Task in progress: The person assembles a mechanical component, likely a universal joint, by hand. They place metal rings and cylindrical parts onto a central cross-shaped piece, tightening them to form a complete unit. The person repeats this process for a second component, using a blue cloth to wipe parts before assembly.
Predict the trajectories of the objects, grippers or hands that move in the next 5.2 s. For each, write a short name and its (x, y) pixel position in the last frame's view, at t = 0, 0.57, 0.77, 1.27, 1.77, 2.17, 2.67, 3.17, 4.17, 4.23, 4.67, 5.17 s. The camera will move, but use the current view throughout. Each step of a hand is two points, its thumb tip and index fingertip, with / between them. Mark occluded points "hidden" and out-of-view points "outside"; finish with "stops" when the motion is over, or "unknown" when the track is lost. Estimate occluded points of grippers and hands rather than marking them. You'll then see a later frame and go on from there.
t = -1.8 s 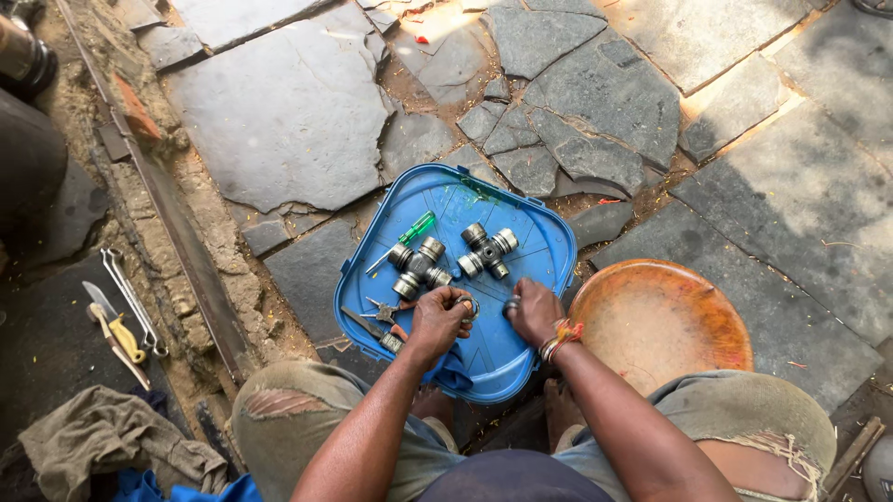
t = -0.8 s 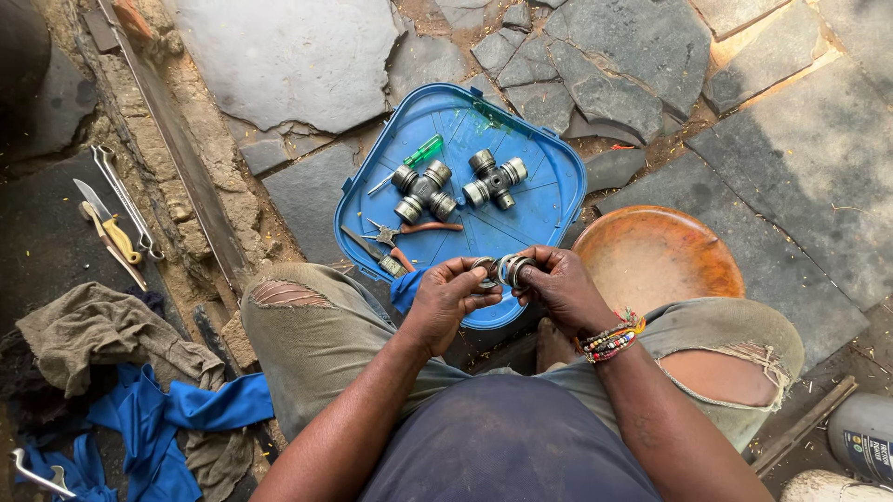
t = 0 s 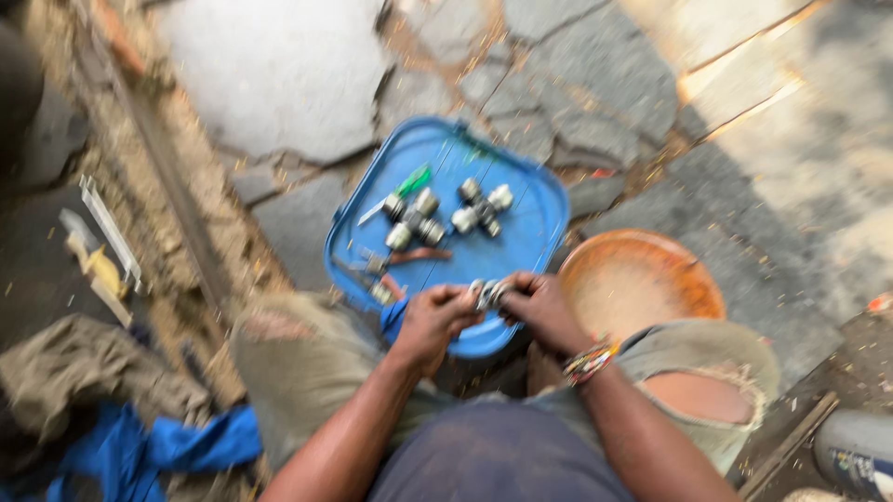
thin metal ring: (477, 294) (471, 295) (473, 300) (478, 297) (478, 291) (486, 293) (488, 298) (461, 293) (449, 284) (450, 285) (461, 288) (461, 289)
right hand: (502, 295)/(498, 297) (488, 300)/(490, 302) (490, 302)/(491, 305) (496, 303)/(496, 299) (518, 281)/(506, 276) (507, 288)/(498, 283) (505, 290)/(498, 282) (512, 286)/(503, 280) (503, 286)/(498, 285) stops

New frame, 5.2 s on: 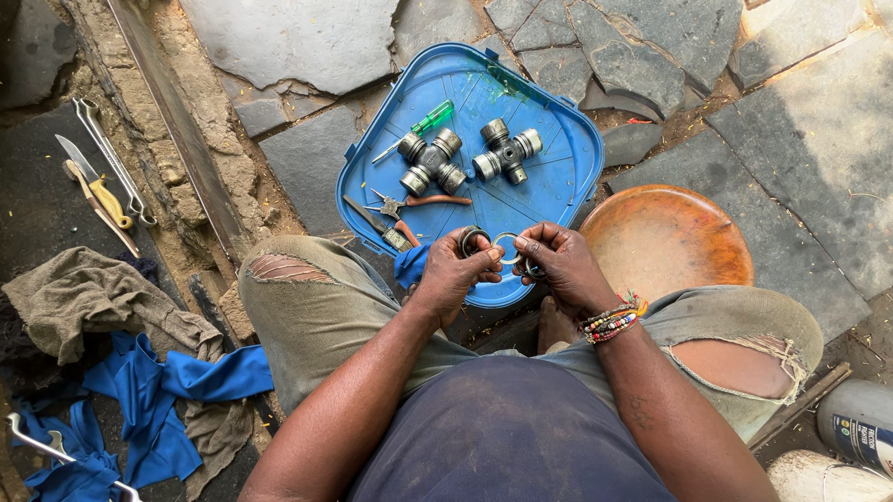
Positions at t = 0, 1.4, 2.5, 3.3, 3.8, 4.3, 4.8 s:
steel bearing cap: (494, 131) (494, 131) (494, 131) (509, 132) (485, 116) (494, 198) (482, 219)
shiny silver metal ring: (507, 248) (511, 231) (562, 185) (541, 205) (540, 201) (509, 194) (493, 217)
left hand: (498, 251)/(487, 251) (480, 250)/(469, 256) (496, 256)/(487, 240) (521, 138)/(506, 132) (490, 96)/(474, 98) (494, 183)/(503, 185) (479, 203)/(485, 210)
right hand: (520, 240)/(517, 245) (519, 225)/(519, 229) (557, 186)/(561, 191) (531, 210)/(543, 181) (530, 210)/(537, 188) (515, 209)/(513, 174) (499, 232)/(495, 201)

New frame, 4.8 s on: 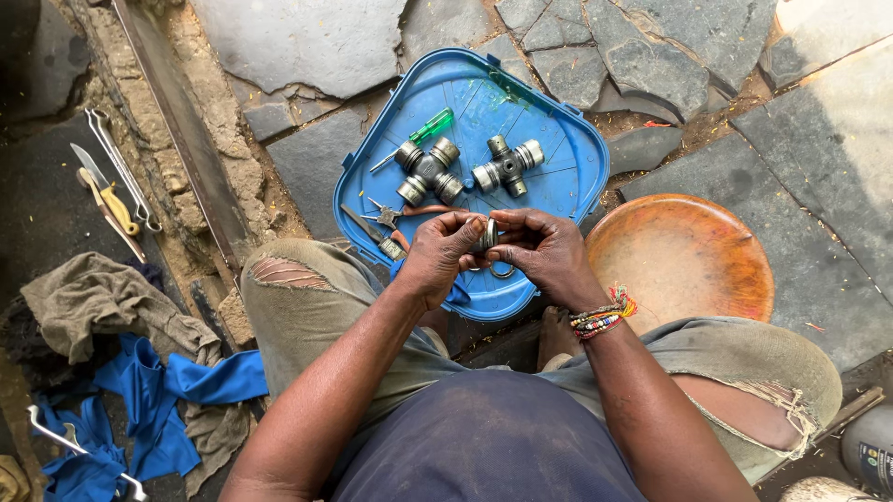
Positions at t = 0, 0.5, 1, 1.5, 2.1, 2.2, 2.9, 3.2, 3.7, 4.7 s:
shiny silver metal ring: (491, 233) (488, 239) (486, 242) (488, 244) (519, 235) (524, 234) (556, 225) (538, 244) (547, 236) (541, 218)
black seal ring: (524, 250) (524, 250) (524, 250) (524, 250) (524, 250) (524, 250) (524, 250) (524, 250) (524, 250) (494, 230)
left hand: (476, 220)/(484, 224) (472, 219)/(483, 232) (476, 216)/(485, 236) (469, 217)/(489, 229) (466, 209)/(486, 224) (467, 203)/(485, 221) (458, 194)/(486, 217) (458, 195)/(482, 215) (454, 198)/(476, 215) (467, 206)/(484, 218)
right hand: (496, 250)/(493, 217) (492, 255)/(491, 224) (489, 257)/(489, 227) (471, 267)/(475, 226) (473, 261)/(478, 215) (479, 256)/(484, 218) (538, 225)/(547, 229) (526, 254)/(536, 246) (529, 245)/(542, 240) (504, 236)/(509, 233)

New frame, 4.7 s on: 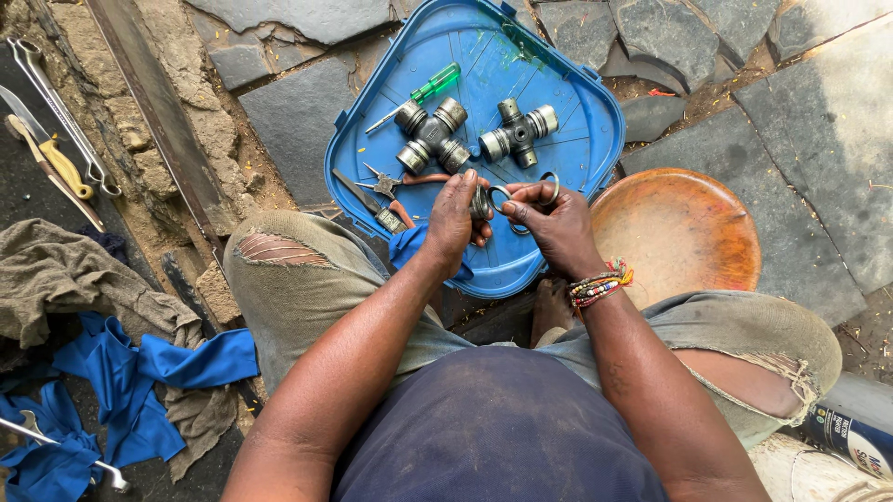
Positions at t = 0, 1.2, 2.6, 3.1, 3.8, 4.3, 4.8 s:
steel bearing cap: (480, 205) (483, 208) (486, 207) (486, 203) (491, 211) (472, 184) (466, 187)
shiny silver metal ring: (548, 188) (521, 207) (542, 193) (543, 190) (506, 216) (538, 196) (536, 212)
black seal ring: (497, 199) (494, 212) (494, 207) (489, 204) hidden hidden (519, 220)
left hand: (469, 172)/(485, 186) (472, 177)/(488, 193) (488, 177)/(492, 192) (482, 175)/(494, 192) (498, 184)/(494, 196) (487, 167)/(482, 177) (466, 159)/(465, 167)
right hand: (509, 206)/(513, 203) (482, 232)/(487, 189) (494, 221)/(501, 184) (494, 219)/(504, 179) (502, 231)/(499, 227) (514, 207)/(494, 200) (527, 230)/(533, 222)

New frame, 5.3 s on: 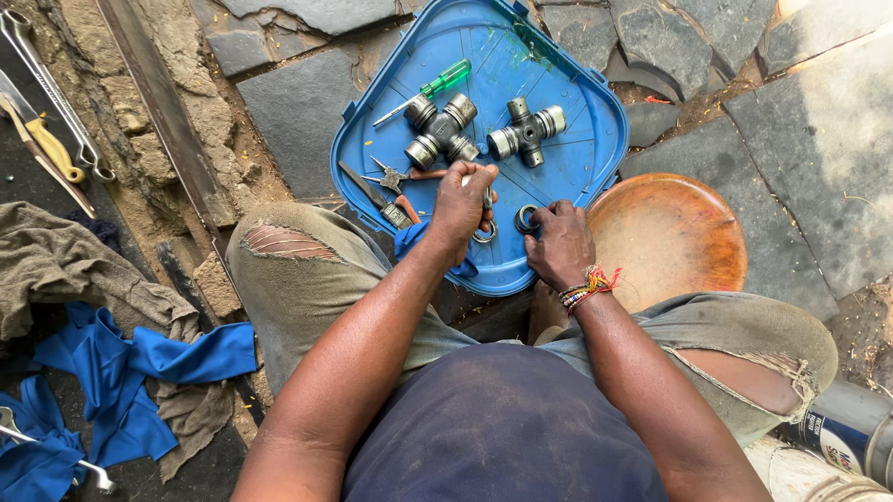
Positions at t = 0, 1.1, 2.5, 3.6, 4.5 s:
steel bearing cap: (479, 190) (513, 204) (621, 171) stops
small blue cloth: (409, 238) (409, 238) (511, 224) (572, 189) (522, 225)
left hand: (494, 169)/(486, 177) (500, 168)/(502, 200) (532, 248)/(524, 209) (557, 238)/(586, 207) (532, 229)/(524, 215)
right hand: (527, 238)/(533, 220) (508, 220)/(521, 193) (550, 189)/(492, 212) (661, 178)/(568, 144) (637, 220)/(556, 161)

